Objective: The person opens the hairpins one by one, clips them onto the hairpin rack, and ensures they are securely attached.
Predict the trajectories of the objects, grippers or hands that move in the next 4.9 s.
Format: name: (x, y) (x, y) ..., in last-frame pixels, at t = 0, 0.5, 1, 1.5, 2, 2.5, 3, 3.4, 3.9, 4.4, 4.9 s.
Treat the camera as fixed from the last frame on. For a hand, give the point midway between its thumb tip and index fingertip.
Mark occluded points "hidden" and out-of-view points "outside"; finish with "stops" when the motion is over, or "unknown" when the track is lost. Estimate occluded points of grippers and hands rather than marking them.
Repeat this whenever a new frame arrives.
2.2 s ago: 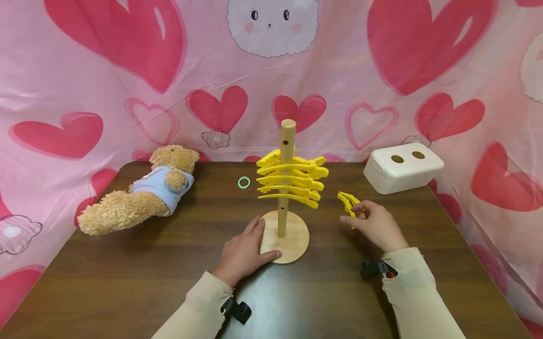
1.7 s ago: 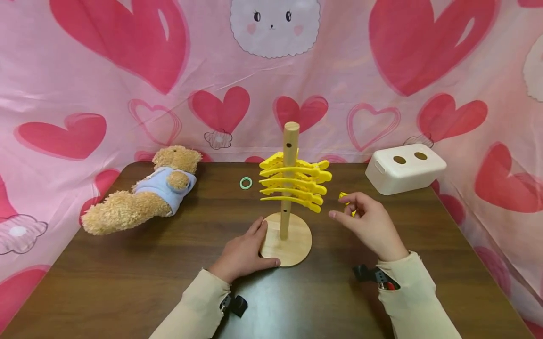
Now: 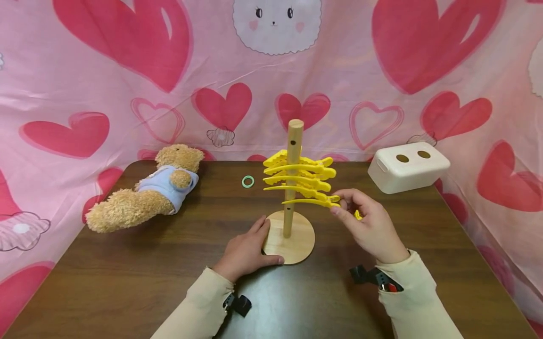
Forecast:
yellow hair clip: (315, 199) (342, 193) (346, 194) (353, 203) (348, 208) (349, 209) (353, 209) (351, 206) (351, 206) hidden hidden
right hand: (334, 204) (358, 201) (361, 200) (363, 208) (353, 225) (352, 230) (360, 228) (357, 223) (352, 211) (347, 205) (329, 204)

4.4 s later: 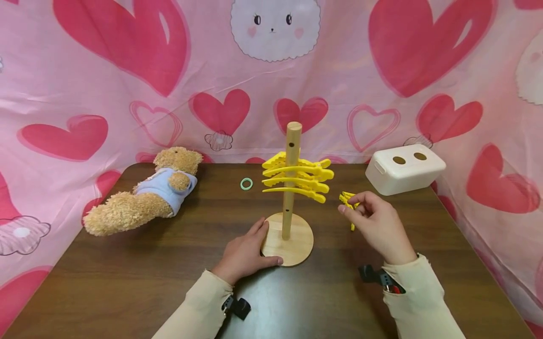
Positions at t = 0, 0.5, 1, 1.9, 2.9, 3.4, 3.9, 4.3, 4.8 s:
yellow hair clip: (298, 190) (298, 190) (298, 190) (299, 191) (311, 194) (326, 198) (339, 194) (341, 198) (345, 201)
right hand: (345, 206) (328, 205) (316, 194) (314, 202) (328, 208) (344, 212) (351, 209) stops

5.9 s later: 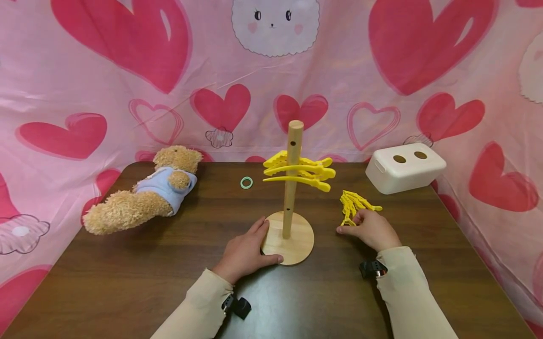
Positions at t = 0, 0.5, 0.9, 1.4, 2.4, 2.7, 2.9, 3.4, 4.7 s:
yellow hair clip: (300, 177) (300, 177) (300, 177) (300, 177) (300, 177) (300, 177) (308, 185) (309, 187) (325, 191)
right hand: (347, 231) (348, 230) (349, 229) (349, 230) (334, 199) (324, 194) (326, 195) (320, 199) (337, 201)

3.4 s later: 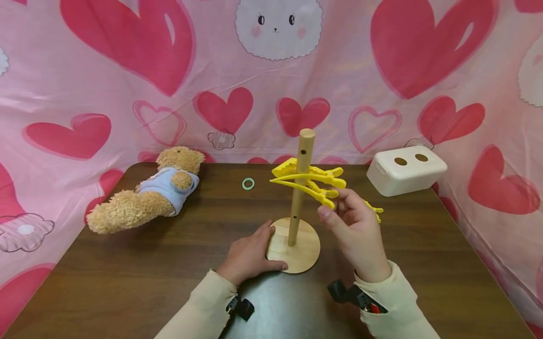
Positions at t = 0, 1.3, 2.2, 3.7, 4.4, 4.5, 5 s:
yellow hair clip: (311, 188) (327, 193) (352, 186) (359, 196) (371, 193) (371, 192) (363, 194)
right hand: (322, 200) (338, 203) (362, 194) (364, 199) (383, 193) stops

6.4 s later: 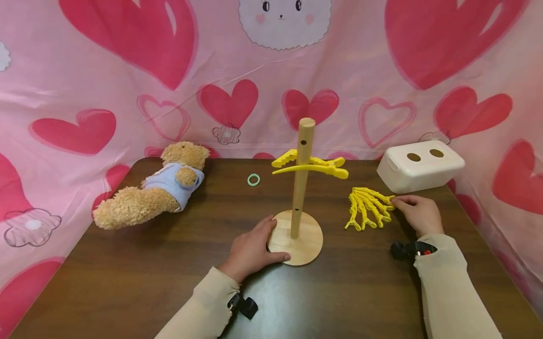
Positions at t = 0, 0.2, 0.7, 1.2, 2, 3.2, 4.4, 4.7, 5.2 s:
yellow hair clip: (314, 166) (314, 166) (314, 166) (314, 166) (314, 166) (329, 170) (349, 193) (344, 202) (341, 212)
right hand: (397, 200) (400, 197) (391, 186) (378, 177) (341, 167) (354, 174) (348, 203) (337, 204) (332, 220)

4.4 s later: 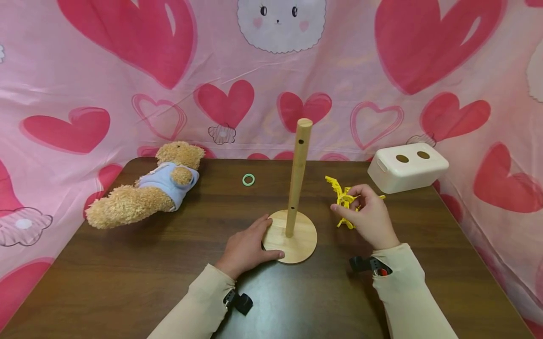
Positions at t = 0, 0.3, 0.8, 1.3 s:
yellow hair clip: (341, 193) (336, 202) (333, 212) (332, 213)
right hand: (341, 202) (330, 203) (325, 219) (328, 224)

